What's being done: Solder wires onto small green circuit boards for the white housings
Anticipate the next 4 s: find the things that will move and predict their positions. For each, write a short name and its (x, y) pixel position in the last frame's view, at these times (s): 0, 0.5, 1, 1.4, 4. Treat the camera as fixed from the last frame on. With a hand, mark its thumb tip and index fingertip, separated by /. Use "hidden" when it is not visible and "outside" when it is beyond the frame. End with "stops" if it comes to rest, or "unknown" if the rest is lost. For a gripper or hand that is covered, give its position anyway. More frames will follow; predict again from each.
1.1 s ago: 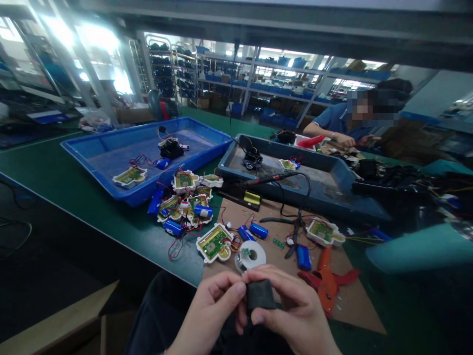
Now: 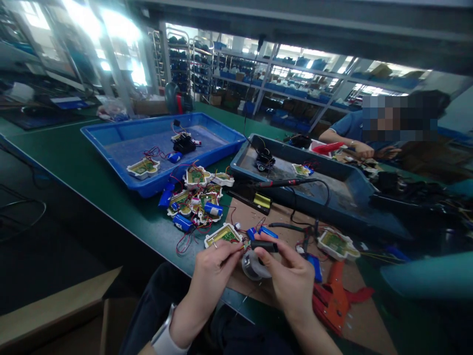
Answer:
small black pad: (264, 247) (262, 240) (241, 246) (237, 251) hidden
white housing with green circuit board: (223, 237) (223, 237) (222, 237) (221, 245) outside
left hand: (239, 252)/(248, 248) (239, 253)/(248, 248) (237, 257)/(234, 235) (218, 258)/(220, 239) (249, 187)/(242, 189)
right hand: (256, 248)/(257, 237) (253, 240)/(253, 234) (235, 252)/(235, 236) (228, 265)/(223, 242) outside

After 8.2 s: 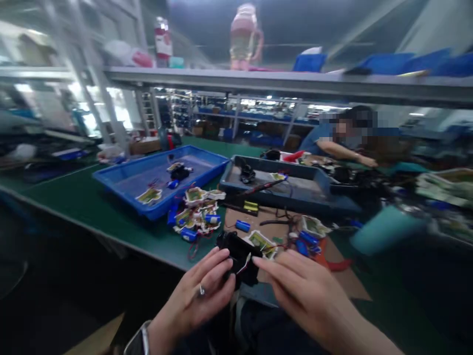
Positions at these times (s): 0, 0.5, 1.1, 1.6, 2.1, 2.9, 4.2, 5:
black plastic housing with wires: (239, 258) (230, 235) (232, 237) (231, 244) (231, 245) (227, 251) (210, 237) hidden
green-handled cutting pliers: (283, 226) (283, 226) (283, 226) (274, 225) (284, 223) hidden (266, 240) (273, 220)
left hand: (227, 282)/(237, 280) (216, 253)/(228, 248) (243, 231)/(245, 232) (235, 225)/(234, 228) (235, 226)/(234, 226) (241, 225)/(239, 234) (245, 230)/(246, 238) (237, 224)/(242, 226)
right hand: (271, 283)/(252, 266) (267, 227)/(268, 240) (244, 227)/(245, 234) (262, 222)/(264, 218) (292, 203)/(282, 212) unknown

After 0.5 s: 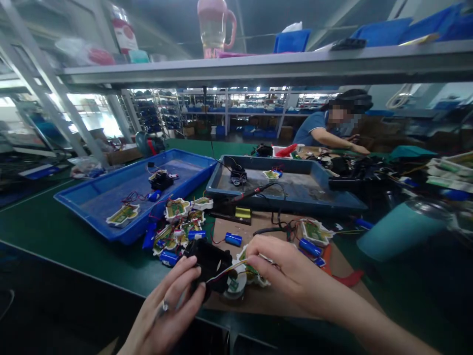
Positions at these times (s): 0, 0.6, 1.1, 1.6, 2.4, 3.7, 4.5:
black plastic housing with wires: (209, 264) (213, 265) (211, 275) (211, 277) (205, 289) (183, 271) hidden
green-handled cutting pliers: (281, 231) (281, 231) (268, 234) (277, 235) hidden (255, 264) (262, 237)
left hand: (190, 294)/(207, 284) (226, 255)/(230, 255) (216, 249)/(216, 250) (216, 250)/(217, 248) (222, 250)/(221, 261) (226, 256)/(229, 266) (217, 248)/(224, 249)
right hand: (250, 258)/(254, 272) (228, 249)/(230, 257) (255, 232)/(256, 225) (285, 209)/(275, 220) unknown

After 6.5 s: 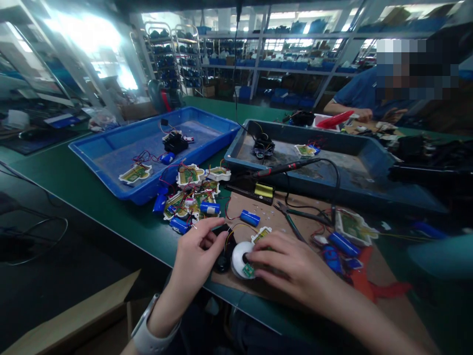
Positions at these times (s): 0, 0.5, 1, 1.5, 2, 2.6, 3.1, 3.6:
black plastic housing with wires: (223, 248) (225, 255) (224, 256) (223, 253) (221, 246) (219, 236) stops
small green circuit board: (248, 270) (249, 248) (245, 253) (258, 241) (257, 244) (246, 257) (244, 254) (242, 254)
left hand: (226, 233)/(226, 223) (240, 219)/(242, 220) (240, 231)/(245, 217) (240, 227)/(246, 218) (245, 226)/(250, 224) (230, 257)/(233, 261) (237, 265)/(240, 270) (235, 263)/(238, 267)
right hand: (258, 269)/(248, 262) (252, 251)/(246, 245) (256, 249)/(253, 249) (265, 245)/(259, 239) (264, 246)/(257, 242) (257, 253)/(249, 246) (253, 247)/(248, 247) (250, 250)/(245, 249)

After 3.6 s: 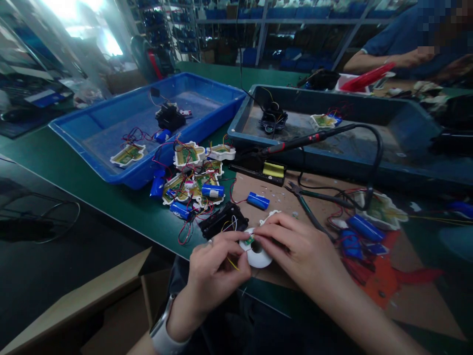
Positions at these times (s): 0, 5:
black and red soldering iron: (293, 143) (340, 231)
right hand: (259, 237)/(252, 236) (349, 211)/(348, 219)

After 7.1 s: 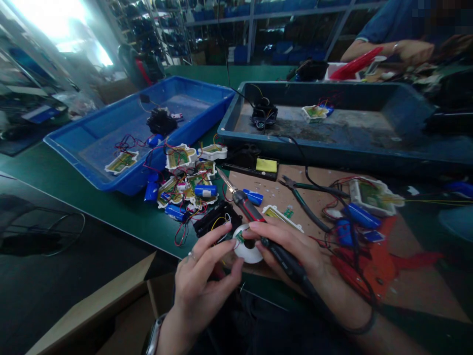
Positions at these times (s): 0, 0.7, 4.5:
black and red soldering iron: (265, 231) (264, 224) (340, 177)
left hand: (234, 257)/(236, 246) (228, 251)/(233, 251) (229, 249)/(234, 250)
right hand: (260, 254)/(250, 228) (263, 250)/(254, 225) (441, 211)/(369, 169)

